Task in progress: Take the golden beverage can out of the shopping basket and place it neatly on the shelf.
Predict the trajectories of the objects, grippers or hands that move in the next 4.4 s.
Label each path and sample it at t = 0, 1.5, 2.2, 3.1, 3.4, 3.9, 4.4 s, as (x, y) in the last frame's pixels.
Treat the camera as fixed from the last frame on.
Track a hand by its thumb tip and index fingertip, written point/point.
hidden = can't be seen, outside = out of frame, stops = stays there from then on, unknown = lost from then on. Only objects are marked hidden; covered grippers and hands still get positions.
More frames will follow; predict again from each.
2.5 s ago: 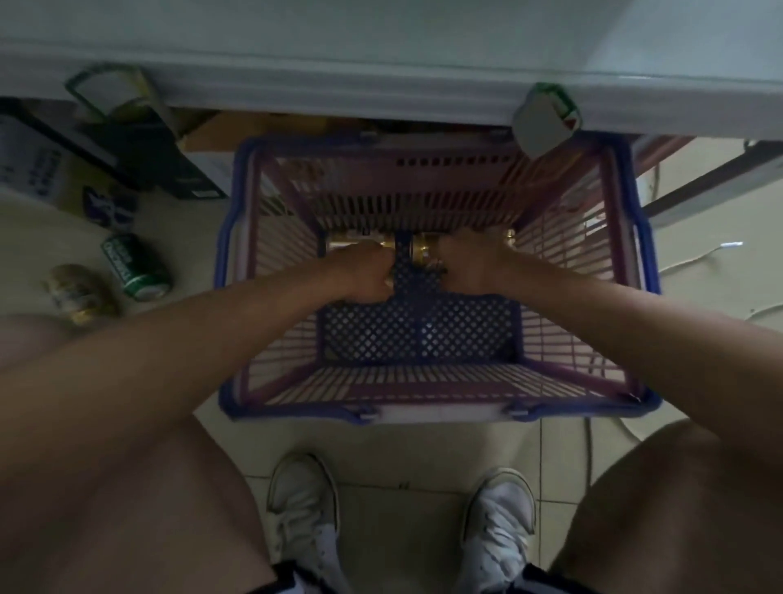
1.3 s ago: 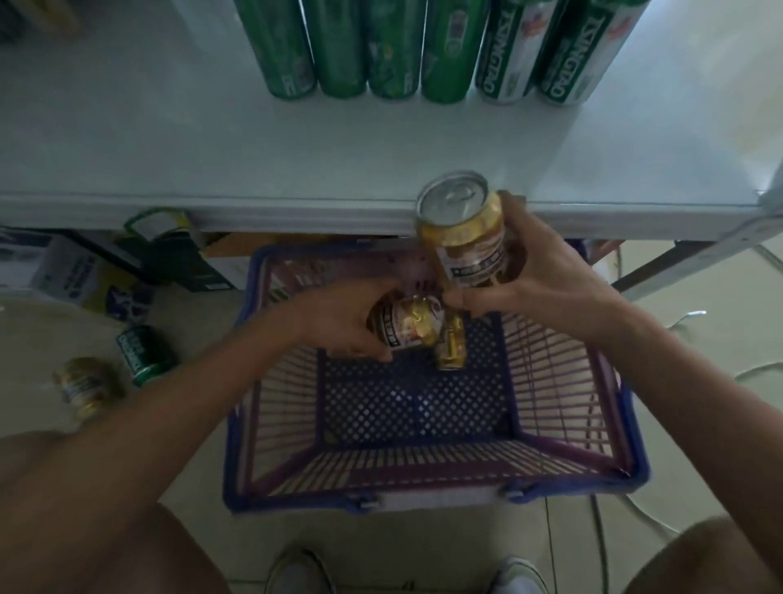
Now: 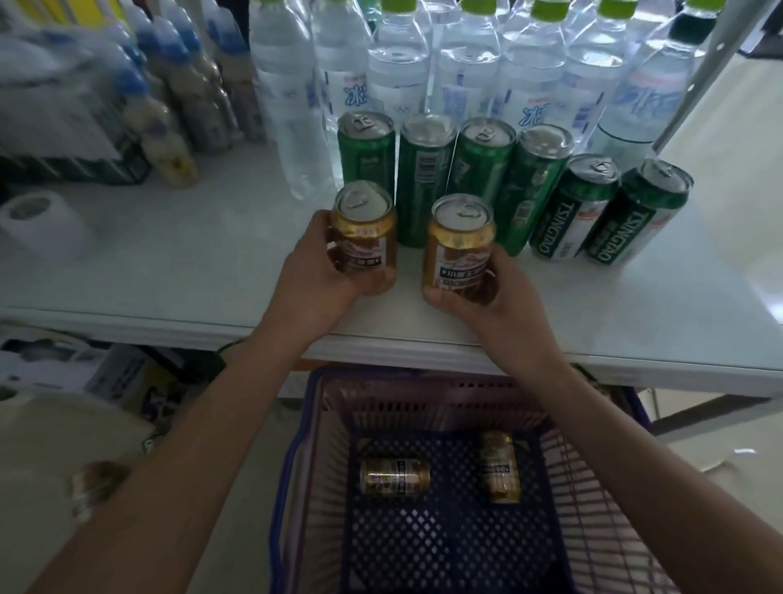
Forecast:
golden beverage can: (459, 247) (421, 235) stops
golden beverage can: (394, 476) (394, 476) hidden (408, 476) (429, 463) (475, 413) (460, 335)
golden beverage can: (499, 467) (499, 467) (510, 467) (474, 448) (520, 439) (616, 343) (622, 291)
left hand: (396, 277)/(361, 228) (442, 410)/(411, 398) (451, 536)/(431, 525) (375, 506)/(403, 451) (414, 502)/(425, 436) (468, 460)/(480, 358) (465, 300)/(453, 312)
right hand: (428, 291)/(454, 247) (481, 361)/(474, 351) (502, 534)/(515, 534) (484, 503)/(488, 439) (529, 506)/(525, 418) (616, 413)/(600, 328) (632, 335)/(628, 295)

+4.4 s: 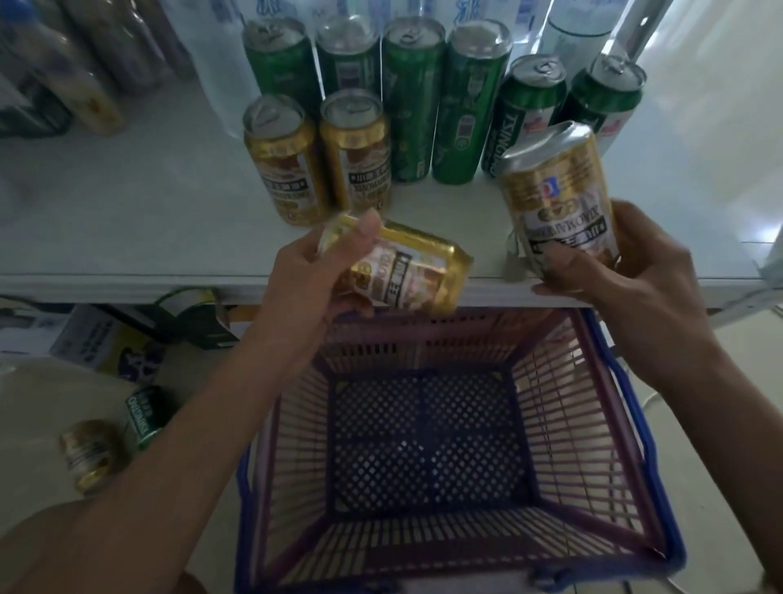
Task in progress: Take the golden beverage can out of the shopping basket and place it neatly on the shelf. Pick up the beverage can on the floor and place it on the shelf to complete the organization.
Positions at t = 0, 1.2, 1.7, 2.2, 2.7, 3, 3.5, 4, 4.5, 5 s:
golden beverage can: (395, 266) (448, 194) (441, 178) (426, 156) (419, 168) stops
golden beverage can: (559, 206) (535, 200) (513, 183) (490, 151) stops
golden beverage can: (93, 454) (93, 454) (93, 454) (93, 454) (93, 454) (93, 454) (93, 454) (93, 454) (91, 448) (77, 465)
green Tsingtao can: (148, 415) (148, 415) (148, 415) (148, 415) (148, 415) (148, 415) (148, 415) (148, 415) (149, 412) (127, 413)
left hand: (383, 225)/(383, 241) (476, 243)/(438, 181) (460, 226)/(408, 196) (432, 223)/(424, 211) (374, 306)/(377, 290) (245, 408)/(248, 397) outside (5, 526)/(4, 531) (96, 450)/(72, 470) (73, 469)/(63, 477)
right hand: (558, 247)/(564, 209) (514, 203)/(571, 143) (485, 238)/(525, 184) (488, 235)/(517, 179) (410, 313)/(413, 304) (304, 397)/(316, 386) outside (43, 497)/(102, 461) (135, 439)/(178, 402) (98, 439)/(149, 413)

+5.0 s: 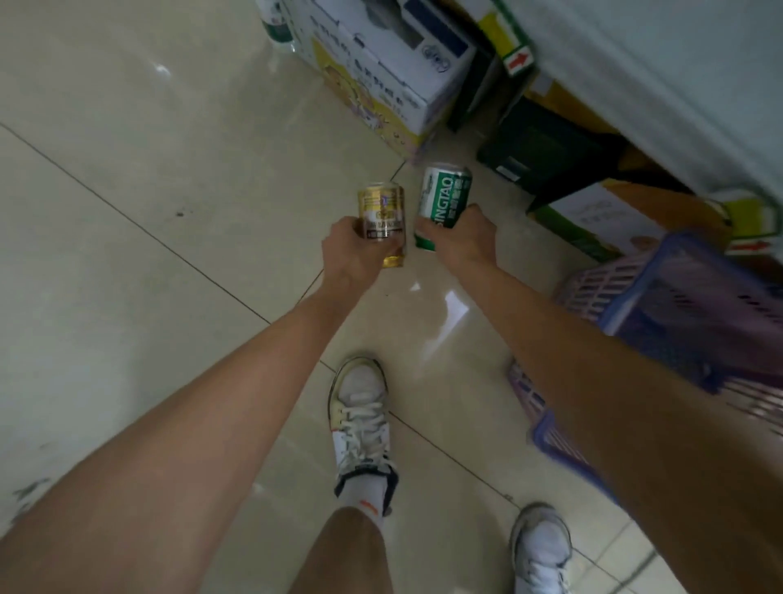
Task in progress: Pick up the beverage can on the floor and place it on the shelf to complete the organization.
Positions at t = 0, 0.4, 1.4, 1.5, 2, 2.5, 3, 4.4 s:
golden beverage can: (382, 224) (503, 287) outside outside outside outside outside outside
green Tsingtao can: (442, 206) (625, 314) outside outside outside outside outside outside
left hand: (400, 236)/(374, 230) (535, 322)/(490, 287) outside outside outside outside outside outside
right hand: (418, 219)/(450, 216) (600, 331)/(628, 314) outside outside outside outside outside outside

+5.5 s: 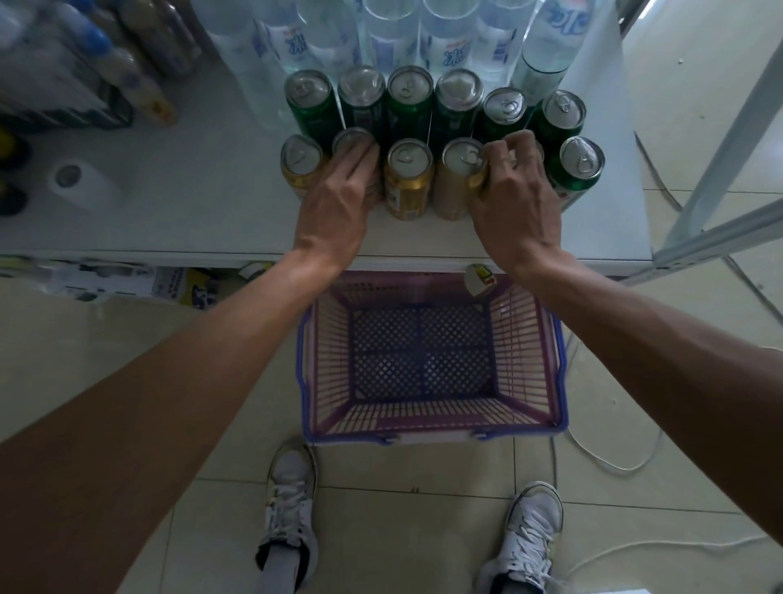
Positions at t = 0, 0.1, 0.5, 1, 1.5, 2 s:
left hand: (362, 192)/(368, 137) (354, 193)/(365, 144) (367, 192)/(372, 149) (360, 191)/(353, 142) (345, 204)/(322, 151) (349, 209)/(352, 152)
right hand: (484, 182)/(490, 154) (472, 192)/(473, 164) (427, 185)/(422, 157) (467, 183)/(463, 145) (468, 195)/(462, 149) (492, 210)/(504, 151)

